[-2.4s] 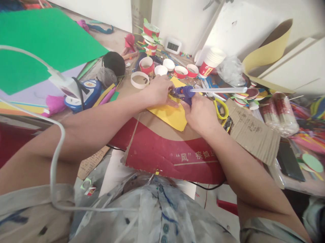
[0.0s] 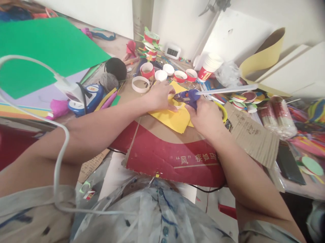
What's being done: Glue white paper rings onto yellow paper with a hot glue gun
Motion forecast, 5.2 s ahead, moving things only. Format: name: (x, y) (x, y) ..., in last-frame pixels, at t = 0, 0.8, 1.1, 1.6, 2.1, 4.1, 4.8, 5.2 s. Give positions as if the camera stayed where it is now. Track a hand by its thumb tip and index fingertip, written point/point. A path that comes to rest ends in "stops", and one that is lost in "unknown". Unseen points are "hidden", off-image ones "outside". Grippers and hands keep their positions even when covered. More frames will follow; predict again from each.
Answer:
blue hot glue gun: (189, 97) (211, 91) (205, 93) (195, 96) (194, 97) (250, 84) (278, 115) (262, 113)
white paper ring with yellow base: (175, 101) (174, 87) (174, 86) (177, 88) (184, 93) (177, 85) (214, 95) (212, 84)
left hand: (175, 112)/(173, 97) (170, 99)/(174, 80) (171, 99)/(174, 80) (177, 104)/(179, 68) (181, 109)/(187, 69) (178, 96)/(173, 70) (208, 104)/(207, 82) (210, 89)/(204, 72)
right hand: (187, 105)/(192, 100) (202, 100)/(204, 94) (197, 99)/(199, 101) (192, 103)/(193, 99) (189, 104)/(190, 101) (241, 82)/(238, 91) (270, 109)/(269, 113) (254, 110)/(252, 112)

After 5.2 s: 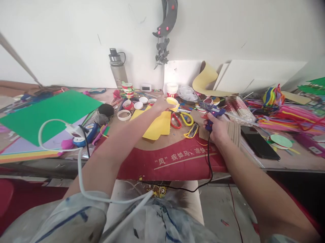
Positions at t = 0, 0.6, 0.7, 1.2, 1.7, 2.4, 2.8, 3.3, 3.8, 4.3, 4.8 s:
blue hot glue gun: (213, 112) (209, 113) (209, 114) (209, 108) (184, 107) (185, 107) (186, 107) (183, 108) (180, 110) stops
white paper ring with yellow base: (172, 103) (178, 107) stops
white paper ring: (124, 115) (124, 115) (124, 115) (124, 115) (132, 115) (147, 115) (148, 117) (148, 117) (146, 113) stops
yellow paper sheet: (152, 126) (152, 126) (152, 126) (152, 126) (152, 126) (152, 126) (151, 125) (151, 131) (151, 131) (152, 132) (154, 131)
left hand: (176, 106)/(169, 96) (171, 103)/(169, 97) (160, 100)/(160, 97) (129, 110)/(125, 111) unknown
right hand: (205, 112)/(209, 113) (202, 114)/(205, 116) (202, 115)/(205, 116) (200, 110)/(204, 111) (175, 107)/(179, 112) (177, 108)/(180, 113) (176, 108)/(179, 114) (174, 109)/(177, 115) (172, 113)/(175, 117) (170, 115)/(174, 119) (170, 114)/(173, 119)

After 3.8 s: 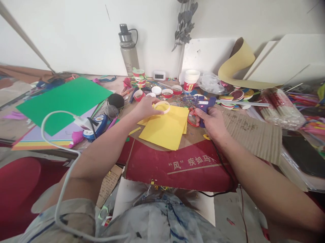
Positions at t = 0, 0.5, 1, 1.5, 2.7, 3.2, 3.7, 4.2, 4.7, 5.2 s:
blue hot glue gun: (203, 104) (201, 105) (201, 104) (204, 84) (192, 100) (191, 101) (201, 95) (201, 94) (195, 97) (197, 97)
left hand: (163, 113)/(161, 105) (166, 117)/(163, 100) (167, 120)/(162, 102) (165, 122)/(160, 103) (163, 119)/(160, 108) (164, 119)/(160, 110) (164, 120)/(161, 109) (164, 117)/(161, 105) stops
right hand: (192, 107)/(195, 112) (189, 110)/(193, 115) (190, 109)/(192, 115) (189, 92)/(193, 101) (181, 104)/(185, 108) (180, 105)/(184, 110) (188, 97)/(190, 104) (189, 97)/(190, 105) (184, 101)/(188, 109) (185, 99)/(187, 106)

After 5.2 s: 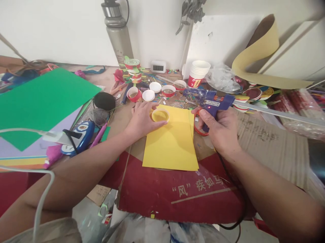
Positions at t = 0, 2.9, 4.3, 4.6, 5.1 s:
blue hot glue gun: (212, 104) (188, 98) (175, 109) (176, 109) (173, 109)
right hand: (196, 107)/(196, 113) (180, 105)/(180, 100) (176, 117)/(176, 114) (177, 117)/(178, 115) (174, 117)/(175, 113)

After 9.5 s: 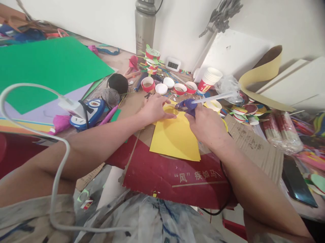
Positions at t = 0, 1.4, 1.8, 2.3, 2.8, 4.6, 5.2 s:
blue hot glue gun: (188, 106) (214, 107) (214, 107) (216, 106) (219, 105) (218, 105) (203, 113)
white paper ring: (170, 110) (180, 111) (179, 111) (174, 111) (170, 119) (170, 119) (160, 119)
yellow paper sheet: (175, 132) (175, 132) (181, 129) (181, 128) (183, 129) (178, 123) (177, 126)
left hand: (175, 117)/(169, 105) (168, 123)/(170, 99) (169, 122)/(167, 95) (165, 122)/(166, 92) (157, 98)/(156, 100) (149, 108)/(148, 108) (156, 124)/(170, 105)
right hand: (188, 115)/(189, 111) (202, 112)/(203, 104) (201, 113)/(203, 106) (204, 112)/(206, 106) (206, 109)/(206, 109) (205, 108)/(203, 109) (191, 118)/(193, 119)

